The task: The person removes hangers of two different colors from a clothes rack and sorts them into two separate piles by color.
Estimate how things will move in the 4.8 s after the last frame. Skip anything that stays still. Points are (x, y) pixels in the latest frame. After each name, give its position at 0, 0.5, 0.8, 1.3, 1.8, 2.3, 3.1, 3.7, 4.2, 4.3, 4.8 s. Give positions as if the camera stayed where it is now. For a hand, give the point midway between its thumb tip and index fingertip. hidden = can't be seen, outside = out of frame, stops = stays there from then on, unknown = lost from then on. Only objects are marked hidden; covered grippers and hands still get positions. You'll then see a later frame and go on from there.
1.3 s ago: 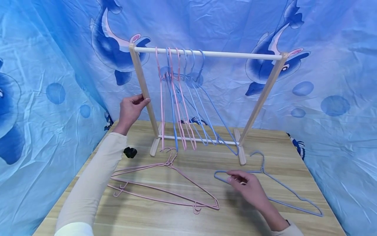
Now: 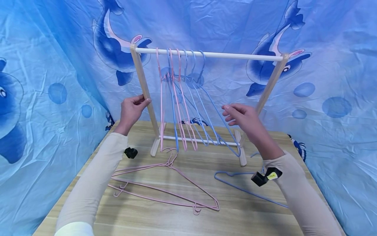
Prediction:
blue hanger with small hooks: (207, 108) (206, 108) (207, 107) (210, 104) (213, 96) (226, 102) (251, 123) (269, 141) (276, 156) (276, 159) (272, 171)
right hand: (221, 107) (209, 109) (211, 106) (216, 102) (223, 98) (238, 107) (272, 131) (295, 150) (300, 164) (300, 167) (298, 178)

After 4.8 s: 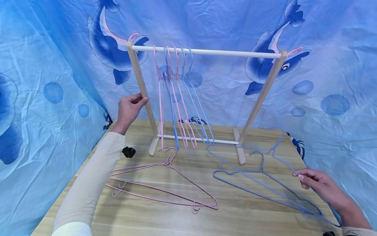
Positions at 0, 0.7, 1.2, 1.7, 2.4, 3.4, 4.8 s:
blue hanger with small hooks: (270, 170) (268, 172) (265, 173) (262, 177) stops
right hand: (296, 178) (292, 179) (288, 180) (285, 182) (282, 184) (276, 134) (197, 98)

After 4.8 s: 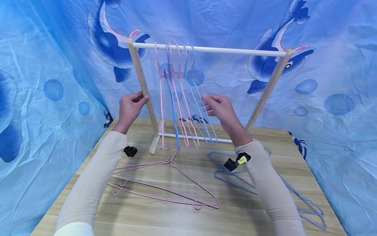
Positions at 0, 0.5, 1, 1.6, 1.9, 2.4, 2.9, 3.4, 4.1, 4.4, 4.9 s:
light blue hanger: (199, 101) (199, 101) (202, 99) (207, 93) (215, 92) (225, 100) (234, 115) (249, 131) (274, 154) (280, 164) (275, 170)
right hand: (198, 97) (193, 94) (198, 92) (205, 88) (215, 88) (228, 97) (240, 112) (256, 129) (289, 156) (295, 166) (289, 172)

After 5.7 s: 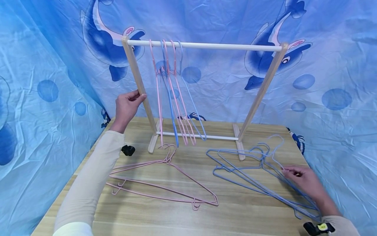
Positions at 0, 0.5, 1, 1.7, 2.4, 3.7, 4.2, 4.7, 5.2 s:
light blue hanger: (187, 97) (187, 97) (187, 97) (187, 97) (187, 97) (188, 97) (190, 96) (196, 90) (207, 93)
right hand: (282, 171) (278, 173) (276, 173) (272, 154) (238, 110) (182, 93) (186, 91) (193, 87) (208, 91)

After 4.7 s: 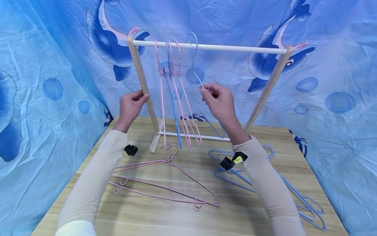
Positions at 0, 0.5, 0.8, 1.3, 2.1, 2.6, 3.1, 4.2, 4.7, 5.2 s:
light blue hanger: (200, 90) (210, 94) (216, 91) (220, 93) (240, 120) (258, 136) (274, 150) (274, 169) (273, 172) (270, 174)
right hand: (197, 88) (212, 92) (217, 89) (225, 91) (253, 122) (272, 137) (289, 151) (289, 173) (287, 174) (284, 174)

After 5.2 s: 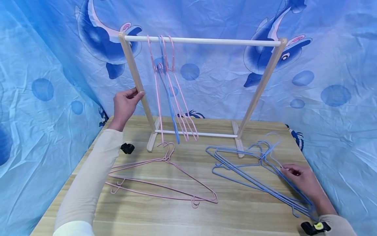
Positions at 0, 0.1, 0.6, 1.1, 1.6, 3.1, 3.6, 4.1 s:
right hand: (281, 169) (280, 170) (279, 172) (280, 166) (267, 133) (180, 95) (178, 94) (180, 91)

